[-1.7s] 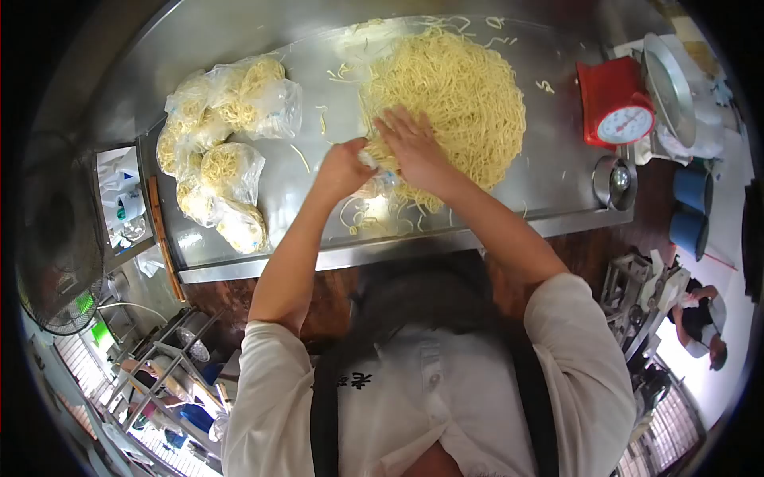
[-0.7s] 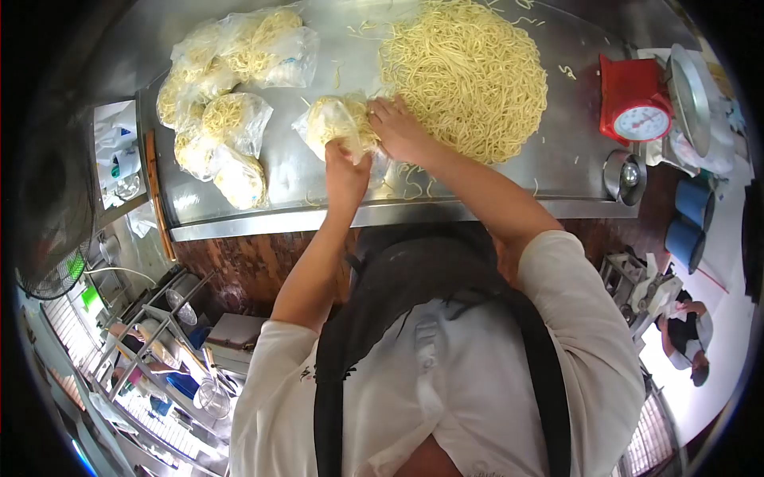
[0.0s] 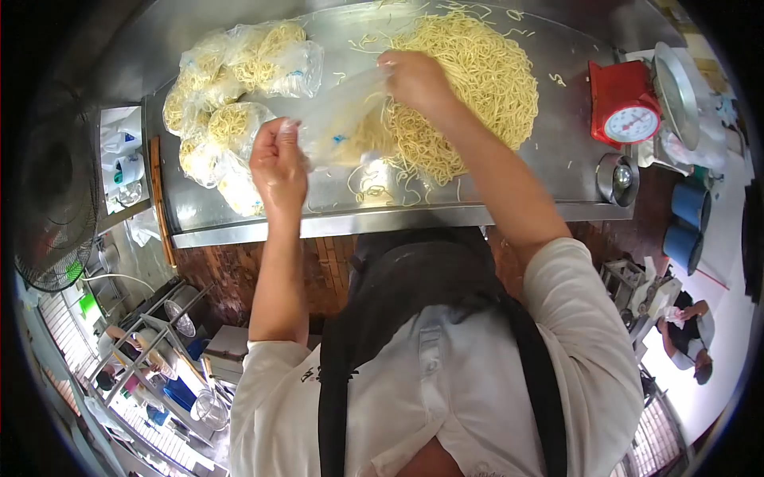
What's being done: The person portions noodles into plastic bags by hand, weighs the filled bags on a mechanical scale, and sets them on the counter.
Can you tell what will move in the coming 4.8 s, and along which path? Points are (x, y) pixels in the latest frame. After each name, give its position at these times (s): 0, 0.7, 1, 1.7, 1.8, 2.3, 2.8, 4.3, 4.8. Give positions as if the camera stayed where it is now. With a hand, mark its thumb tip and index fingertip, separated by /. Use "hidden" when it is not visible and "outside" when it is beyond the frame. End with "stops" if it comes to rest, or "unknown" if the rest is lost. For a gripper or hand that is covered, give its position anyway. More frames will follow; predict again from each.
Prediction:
clear plastic noodle bag: (346, 122) (700, 116) (684, 105) (692, 113) (705, 130) (693, 109) (693, 109) (693, 109) (713, 120)

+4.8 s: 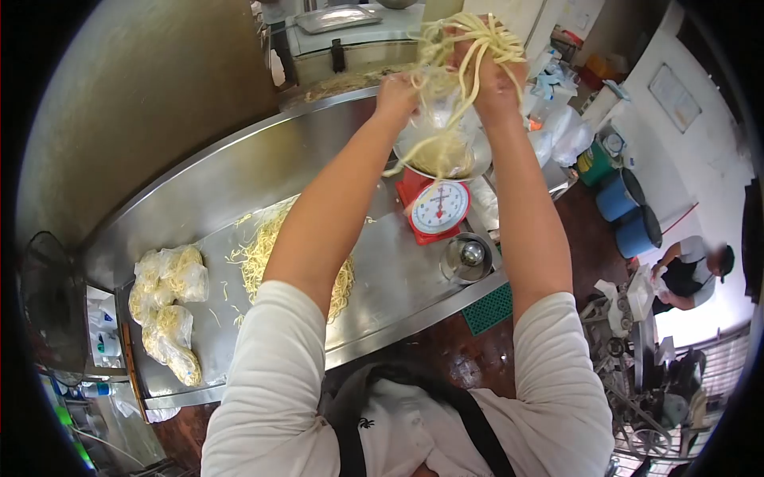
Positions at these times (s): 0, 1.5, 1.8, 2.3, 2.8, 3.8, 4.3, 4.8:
clear plastic noodle bag: (442, 131) (447, 146) (446, 142) (451, 147) (210, 200) (184, 267) stops
left hand: (425, 75)/(425, 85) (416, 92)/(420, 98) (423, 96)/(416, 97) (417, 102)/(411, 103) (121, 147)/(129, 152) (369, 295)/(365, 283) (395, 285)/(391, 279) (398, 284)/(395, 279)
right hand: (456, 48)/(446, 33) (453, 125)/(442, 121) (474, 91)/(470, 77) (504, 123)/(505, 110) (408, 194)/(403, 181) (542, 146)/(553, 145) (551, 125)/(554, 128) (555, 118)/(555, 120)

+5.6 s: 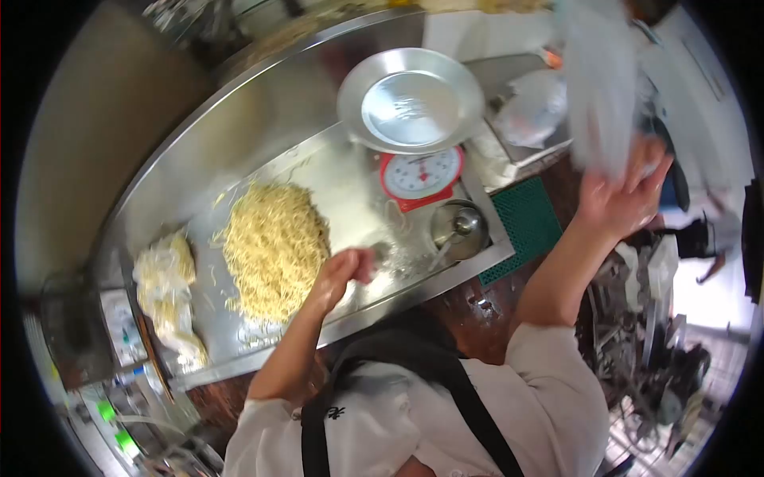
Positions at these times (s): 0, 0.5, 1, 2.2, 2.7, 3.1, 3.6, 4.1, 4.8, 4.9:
clear plastic noodle bag: (599, 89) (274, 311) (182, 323) (191, 272) (212, 286) (159, 329) (202, 297) (192, 303) (213, 316) (216, 315)
left hand: (350, 250)/(369, 252) (265, 308)/(268, 287) (161, 327)/(160, 322) (214, 306)/(212, 297) (203, 281)/(204, 270) (151, 329)/(148, 318) (215, 314)/(211, 311) (195, 312)/(195, 312) (228, 308)/(217, 293) (232, 307)/(223, 291)
right hand: (634, 160)/(618, 151) (270, 280)/(259, 274) (231, 240)/(223, 231) (216, 284)/(211, 272) (222, 272)/(208, 256) (242, 236)/(241, 216) (226, 281)/(221, 277) (224, 302)/(217, 292) (235, 302)/(225, 295) (233, 302)/(221, 295)

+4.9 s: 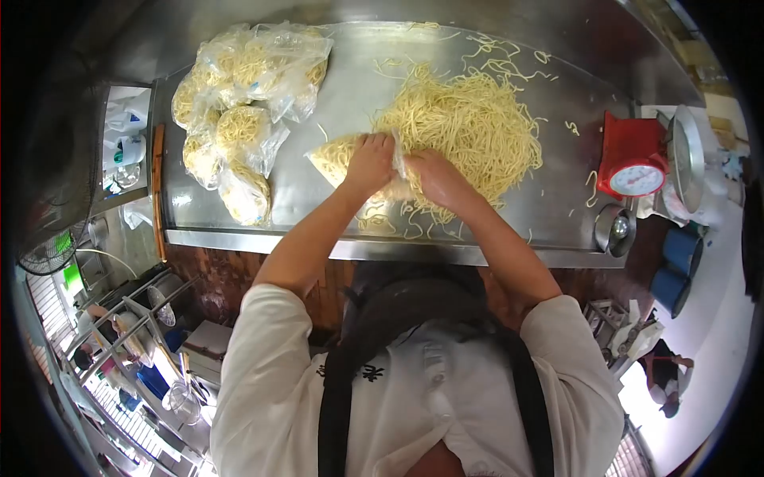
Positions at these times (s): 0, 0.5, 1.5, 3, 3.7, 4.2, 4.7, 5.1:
clear plastic noodle bag: (352, 167) (324, 210) (358, 171) (365, 197) (452, 218) (569, 266) (685, 237) (724, 213)
left hand: (392, 169)/(390, 141) (333, 194)/(326, 170) (338, 162)/(349, 155) (344, 167)/(344, 164) (457, 163)/(455, 170) (620, 223)/(609, 226) unknown
right hand: (423, 169)/(405, 149) (435, 110)/(431, 98) (352, 168)/(354, 169) (380, 155)/(379, 135) (520, 201)/(529, 168) (592, 264)/(591, 252) (720, 224)/(723, 214) (741, 233)/(744, 223)

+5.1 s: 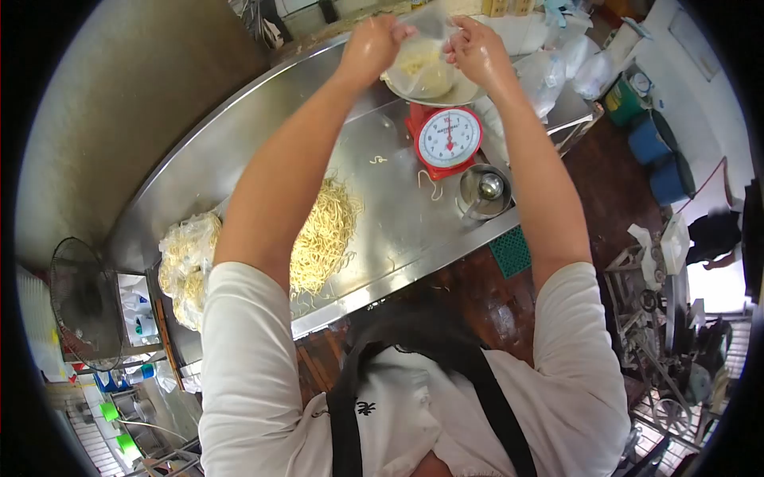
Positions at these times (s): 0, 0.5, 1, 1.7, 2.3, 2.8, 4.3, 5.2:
clear plastic noodle bag: (420, 60) (433, 68) (426, 75) (159, 210) (181, 230) stops
clear plastic noodle bag: hidden hidden hidden hidden hidden (542, 68) (238, 284) (204, 182)
left hand: (411, 30)/(391, 25) (416, 49)/(382, 30) (389, 61)/(393, 53) (127, 188)/(131, 189) (264, 229)/(254, 211) (341, 225)/(334, 207) (211, 298)/(213, 292) (186, 190)/(185, 195)
right hand: (457, 32)/(455, 21) (463, 45)/(509, 21) (462, 51)/(466, 37) (279, 190)/(274, 164) (536, 112)/(545, 104) (565, 46)/(569, 50) (270, 215)/(258, 208) (207, 216)/(201, 195)

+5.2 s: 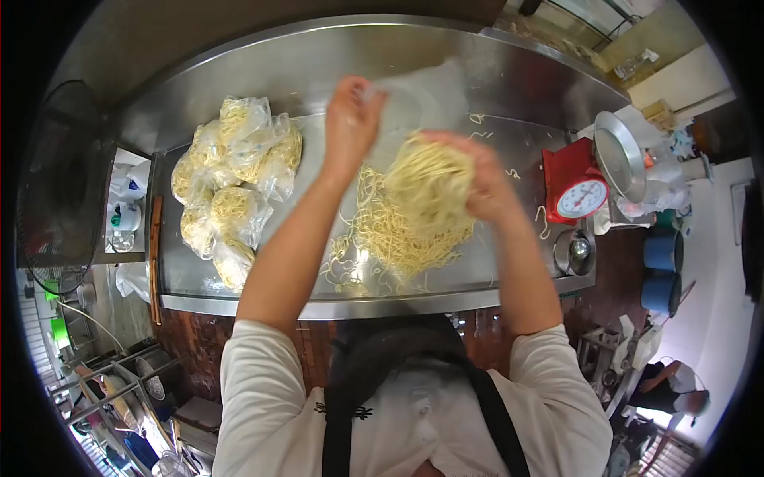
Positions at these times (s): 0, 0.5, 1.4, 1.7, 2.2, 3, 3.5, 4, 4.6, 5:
clear plastic noodle bag: (418, 107) (346, 203) (313, 222) (328, 202) (339, 213) (337, 220) (335, 245) (314, 252) (311, 235) (383, 237)
left hand: (376, 96)/(361, 98) (373, 247)/(365, 225) (303, 228)/(306, 207) (329, 239)/(329, 215) (361, 231)/(358, 231) (337, 226)/(334, 203) (338, 242)/(338, 228) (316, 258)/(313, 234) (284, 234)/(291, 231) (347, 199)/(345, 203)
right hand: (443, 175)/(431, 131) (379, 218)/(369, 207) (440, 165)/(437, 160) (453, 173)/(447, 164) (344, 209)/(338, 199) (373, 235)/(361, 223) (363, 224)/(355, 210) (400, 157)/(406, 158) (329, 205)/(323, 198) (446, 210)/(435, 193)

